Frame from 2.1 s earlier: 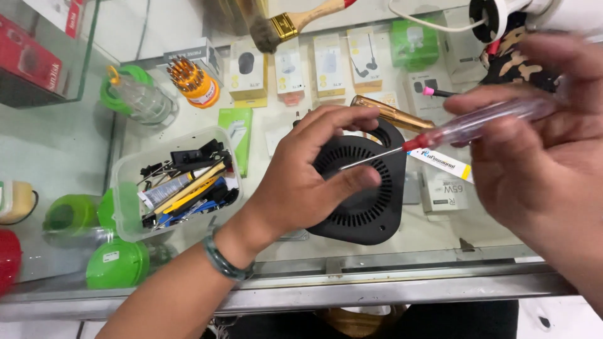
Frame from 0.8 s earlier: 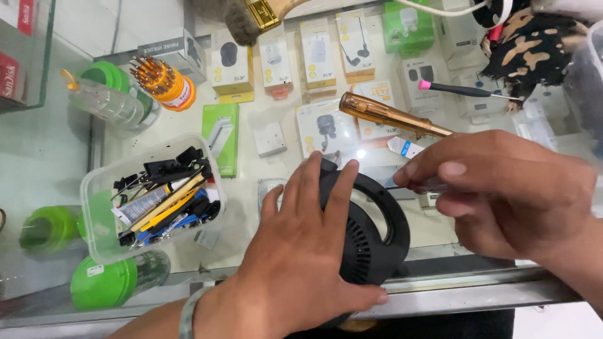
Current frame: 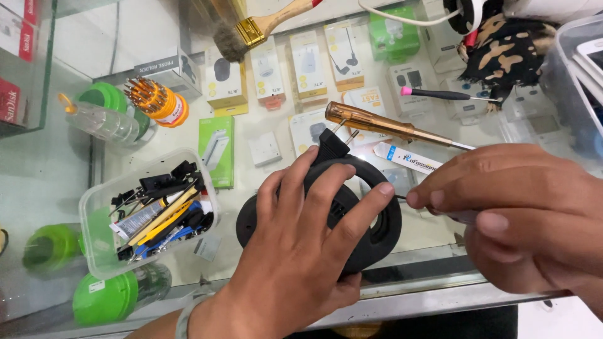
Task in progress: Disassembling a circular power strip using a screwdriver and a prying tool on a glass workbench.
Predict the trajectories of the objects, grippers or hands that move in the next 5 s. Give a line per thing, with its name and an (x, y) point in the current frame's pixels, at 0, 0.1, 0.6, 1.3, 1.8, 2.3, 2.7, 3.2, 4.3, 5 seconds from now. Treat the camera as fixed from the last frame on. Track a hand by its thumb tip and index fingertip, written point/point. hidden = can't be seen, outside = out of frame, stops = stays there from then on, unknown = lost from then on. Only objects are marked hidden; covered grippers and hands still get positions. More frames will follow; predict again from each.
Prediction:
black cable reel power strip with blue sockets: (322, 224) (322, 225) (324, 226) (327, 226) (323, 229) (323, 248) (327, 249) (318, 251) stops
clear-handled screwdriver with red collar: (450, 213) (447, 215) (427, 209) (401, 201) (411, 176) (397, 187) (397, 193) (395, 190) hidden (393, 202)
left hand: (351, 264)/(385, 190) (352, 263)/(385, 189) (355, 273)/(388, 191) (361, 283)/(376, 182) (382, 281)/(355, 169) (355, 186)/(381, 154) (384, 192)/(391, 179) (389, 203)/(403, 192) (372, 198)/(398, 198) (383, 200)/(395, 203)
right hand: (490, 221)/(484, 219) (495, 233)/(477, 219) (466, 228)/(449, 216) (391, 225)/(410, 186) (379, 193)/(388, 167) (372, 210)/(382, 172) (382, 206)/(376, 173) (389, 201)/(380, 161) (389, 224)/(383, 185) (417, 198)/(380, 183)

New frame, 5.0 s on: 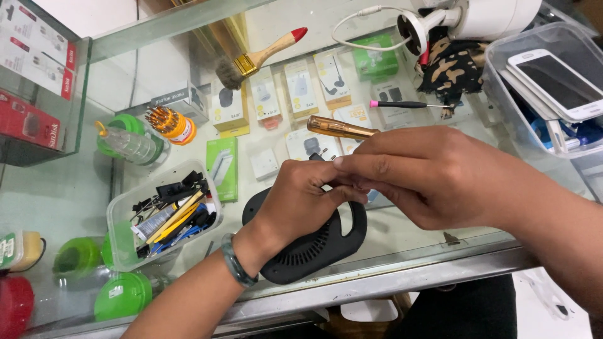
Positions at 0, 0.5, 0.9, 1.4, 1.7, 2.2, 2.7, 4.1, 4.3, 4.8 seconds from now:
left hand: (358, 190)/(365, 190) (366, 199)/(366, 187) (351, 193)/(365, 181) (350, 192)/(353, 191) (352, 191)/(360, 184) (353, 190)/(363, 192) (363, 197)/(365, 196) (356, 189)/(360, 186) (354, 194)/(362, 190) (354, 192)/(359, 199)
right hand: (370, 176)/(337, 165) (355, 187)/(335, 170) (351, 200)/(361, 170) (347, 205)/(357, 173) (343, 201)/(348, 163) (341, 195)/(354, 173) (349, 194)/(344, 177) (360, 173)/(348, 163) (356, 183)/(340, 172) (341, 207)/(329, 181)

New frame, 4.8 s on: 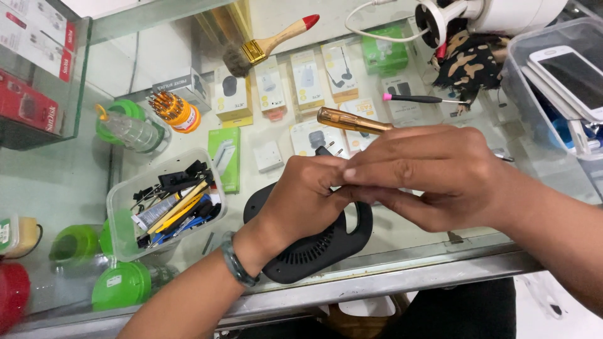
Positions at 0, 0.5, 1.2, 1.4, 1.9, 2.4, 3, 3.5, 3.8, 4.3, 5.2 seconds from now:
clear-handled screwdriver with red collar: hidden hidden hidden hidden (366, 163) (361, 173) (358, 174) (356, 175) (361, 166) (358, 176) (359, 170)
left hand: (364, 188)/(370, 195) (365, 192)/(356, 188) (355, 185)/(366, 189) (366, 186)/(369, 186) (360, 185)/(368, 189) (367, 187)/(370, 189) (366, 187)/(375, 177) (357, 181)/(369, 149) (365, 183)/(379, 159) (367, 203)/(370, 152) (366, 181)/(369, 176)
right hand: (355, 203)/(345, 175) (377, 186)/(337, 190) (365, 177)/(336, 169) (365, 182)/(334, 166) (349, 176)/(334, 149) (357, 181)/(354, 165) (350, 179)/(369, 152) (358, 188)/(352, 164) (350, 179)/(365, 153) (360, 179)/(355, 167) (360, 176)/(353, 158)

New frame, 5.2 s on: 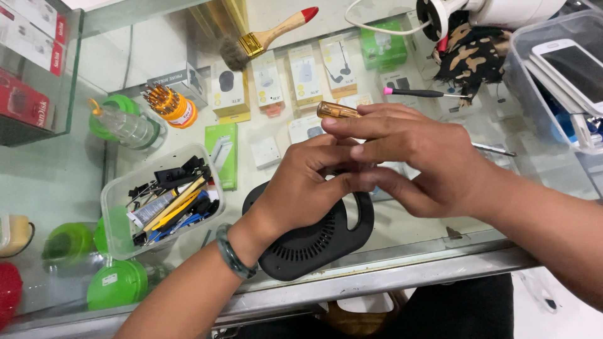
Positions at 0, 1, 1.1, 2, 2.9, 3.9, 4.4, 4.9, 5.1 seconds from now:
black cable reel power strip with blue sockets: (308, 225) (308, 226) (307, 227) (310, 225) (306, 229) (313, 220) (316, 144) (314, 133) (312, 134)
clear-handled screwdriver with red collar: (364, 166) (362, 176) (361, 171) hidden (373, 158) (444, 88) (413, 65) (400, 113) (391, 113)
left hand: (369, 177)/(372, 172) (373, 184)/(370, 176) (374, 184)/(372, 172) (374, 188)/(379, 182) (368, 187)/(371, 161) (359, 261)/(331, 152) (361, 193)/(302, 90) (371, 164)/(281, 92) (365, 154)/(292, 105)
right hand: (364, 172)/(358, 153) (352, 190)/(349, 163) (348, 196)/(348, 158) (366, 189)/(351, 183) (350, 182)/(371, 143) (445, 88)/(445, 29) (410, 72)/(390, 60) (385, 134)/(358, 114) (383, 134)/(353, 119)

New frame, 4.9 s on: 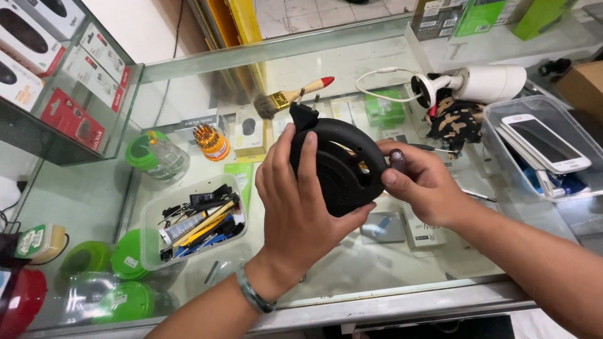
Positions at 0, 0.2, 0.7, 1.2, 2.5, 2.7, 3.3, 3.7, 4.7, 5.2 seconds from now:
black cable reel power strip with blue sockets: (330, 169) (328, 170) (356, 178) (336, 158) (283, 124) (275, 116) (287, 114) (312, 133) (340, 107) (304, 86)
clear-handled screwdriver with red collar: (397, 159) (390, 159) (405, 149) (412, 148) (493, 133) (499, 120) (436, 127) (387, 209) (427, 152) (420, 166)
left hand: (374, 198)/(310, 137) (369, 190)/(318, 146) (384, 224)/(365, 157) (333, 167)/(299, 111) (294, 145)/(282, 125) (284, 140)/(272, 121) (295, 148)/(292, 159) (325, 182)/(319, 188) (298, 165)/(290, 120) (279, 153)/(265, 115)
right hand: (385, 174)/(364, 158) (383, 174)/(359, 162) (410, 170)/(391, 167) (403, 176)/(399, 171) (462, 98)/(462, 89) (462, 86)/(469, 80) (413, 126)/(409, 118) (350, 206)/(345, 188) (386, 170)/(384, 164) (383, 158)/(385, 153)

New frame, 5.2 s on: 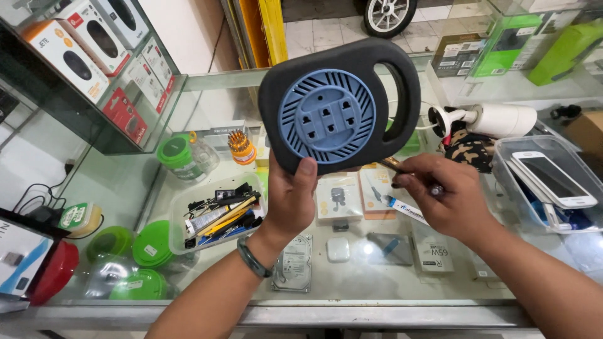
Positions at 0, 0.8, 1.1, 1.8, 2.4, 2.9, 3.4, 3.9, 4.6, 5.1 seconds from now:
black cable reel power strip with blue sockets: (338, 108) (327, 102) (337, 112) (407, 177) (409, 167) (378, 179) (422, 175) (398, 167) (363, 141) (352, 143)
clear-handled screwdriver with red collar: (435, 189) (421, 189) (444, 196) (431, 219) (441, 211) (439, 202) (438, 193) (436, 184) (432, 156) (417, 177)
left hand: (311, 163)/(301, 130) (289, 147)/(301, 114) (295, 147)/(306, 127) (385, 232)/(360, 180) (386, 216)/(364, 176) (383, 211)/(358, 168) (402, 225)/(370, 175) (379, 203)/(361, 163) (316, 155)/(321, 148) (329, 151)/(308, 139)
right hand: (402, 179)/(404, 175) (395, 176)/(392, 173) (417, 176)/(411, 166) (411, 198)/(431, 181) (413, 201)/(436, 186) unknown

